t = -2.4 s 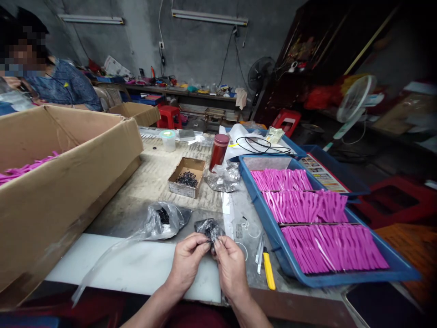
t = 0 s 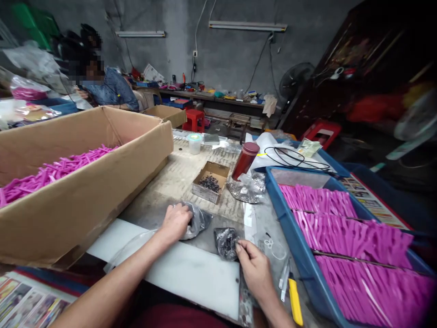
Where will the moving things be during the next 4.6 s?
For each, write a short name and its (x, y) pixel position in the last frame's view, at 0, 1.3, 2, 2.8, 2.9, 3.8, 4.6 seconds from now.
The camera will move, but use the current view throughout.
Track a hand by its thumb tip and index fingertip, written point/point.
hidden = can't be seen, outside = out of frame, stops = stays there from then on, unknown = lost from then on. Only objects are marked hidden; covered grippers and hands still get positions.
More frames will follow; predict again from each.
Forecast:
small black plastic part: hidden hidden (223, 242) (230, 245) (230, 245) (231, 250) (230, 252)
left hand: (190, 218)/(189, 225) (191, 216)/(194, 220) (223, 247)/(227, 239) (228, 249)/(227, 253) (229, 249)/(228, 254) (231, 250)/(229, 258) (228, 253)/(229, 260)
right hand: (237, 246)/(233, 244) (233, 246)/(229, 248) (237, 248)/(231, 240) (236, 250)/(230, 248) (236, 251)/(230, 247) (235, 255)/(233, 251) (234, 258)/(235, 256)

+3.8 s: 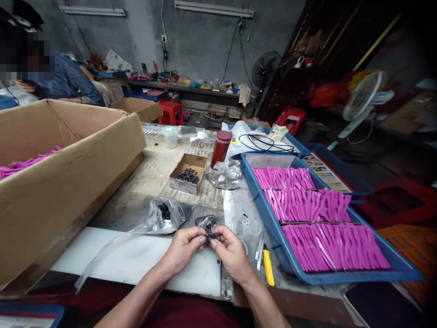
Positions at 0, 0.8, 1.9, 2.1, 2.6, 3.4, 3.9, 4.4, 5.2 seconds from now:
small black plastic part: (208, 237) (207, 239) (207, 241) (207, 240) (184, 171) hidden hidden hidden hidden
left hand: (208, 237)/(207, 244) (206, 241)/(207, 247) (207, 243)/(209, 250) (205, 242)/(207, 248) (184, 172)/(185, 174) (170, 214)/(168, 220) (163, 213)/(167, 216) (163, 212)/(167, 215) (188, 228)/(192, 231)
right hand: (212, 241)/(211, 237) (212, 243)/(213, 242) (207, 244)/(211, 236) (208, 241)/(211, 235) (210, 234)/(204, 236) stops

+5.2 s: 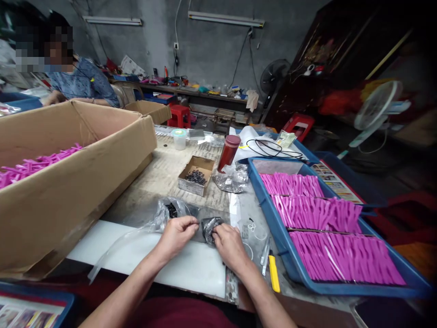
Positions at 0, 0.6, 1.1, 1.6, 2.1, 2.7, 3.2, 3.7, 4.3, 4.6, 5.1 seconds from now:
small black plastic part: (199, 223) (207, 228) (211, 229) (214, 229) (217, 232) stops
left hand: (197, 227)/(200, 230) (208, 230)/(208, 230) (212, 232)/(213, 233) (215, 231)/(214, 232) (217, 233)/(216, 231) (217, 233)/(216, 232) (214, 235)/(216, 234) (215, 236)/(215, 233) (214, 236)/(215, 233) (214, 236)/(216, 235) (214, 237)/(216, 230)
right hand: (216, 233)/(213, 235) (220, 231)/(216, 236) (222, 231)/(218, 235) (223, 232)/(220, 236) (221, 234)/(218, 239) stops

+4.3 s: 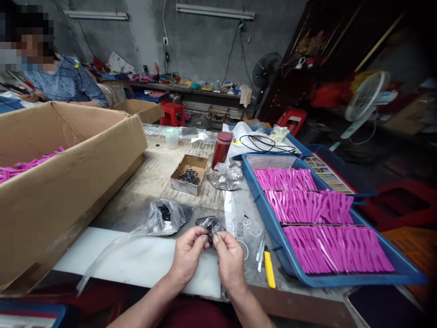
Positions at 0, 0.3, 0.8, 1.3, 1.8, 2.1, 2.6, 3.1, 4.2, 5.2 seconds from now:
left hand: (207, 237)/(208, 234) (207, 237)/(209, 235) (207, 239)/(209, 230) (208, 238)/(209, 237) (208, 238)/(209, 238) (207, 239)/(210, 239) (208, 240)/(210, 241) (203, 230)/(206, 231) (165, 216)/(163, 223) (161, 215)/(167, 218)
right hand: (215, 235)/(213, 244) (213, 235)/(211, 243) (212, 236)/(211, 243) (214, 235)/(213, 243) (214, 236)/(213, 244) (214, 236)/(212, 243) (212, 237)/(210, 245) (213, 233)/(208, 237) stops

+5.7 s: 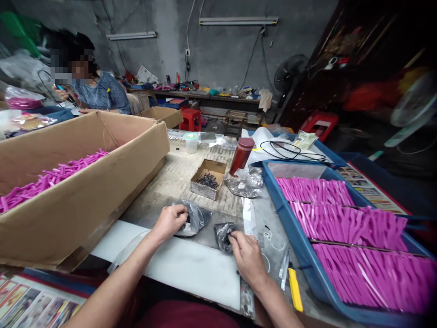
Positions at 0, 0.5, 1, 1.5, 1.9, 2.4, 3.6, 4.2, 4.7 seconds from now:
small black plastic part: hidden (188, 213) (198, 218) (227, 237) (231, 239) (232, 243) (232, 248) stops
left hand: (184, 214)/(188, 218) (186, 214)/(188, 217) (200, 219)/(198, 221) (228, 235)/(225, 239) (231, 239)/(229, 242) (233, 242)/(230, 244) (233, 247)/(230, 251) (230, 249)/(229, 248) (231, 250)/(230, 252)
right hand: (232, 237)/(229, 239) (235, 239)/(229, 235) (235, 242)/(229, 235) (235, 244)/(230, 236) (236, 247)/(233, 242) (235, 249)/(233, 245) (234, 250)/(240, 250) stops

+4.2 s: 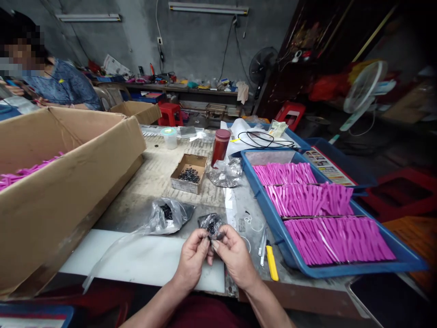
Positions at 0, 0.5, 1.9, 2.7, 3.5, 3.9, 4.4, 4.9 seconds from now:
small black plastic part: (210, 239) (210, 238) (210, 235) (182, 171) hidden hidden hidden hidden
left hand: (211, 241)/(210, 240) (212, 241)/(211, 243) (210, 237)/(210, 238) (180, 173)/(183, 170) (168, 216)/(169, 222) (163, 214)/(166, 221) (163, 215)/(170, 217) (170, 215)/(175, 217)
right hand: (212, 241)/(218, 241) (212, 240)/(217, 240) (212, 237)/(216, 234) (217, 233)/(211, 234) (212, 231)/(210, 236) (213, 231)/(211, 236) (213, 231)/(211, 235) (214, 228)/(212, 232)

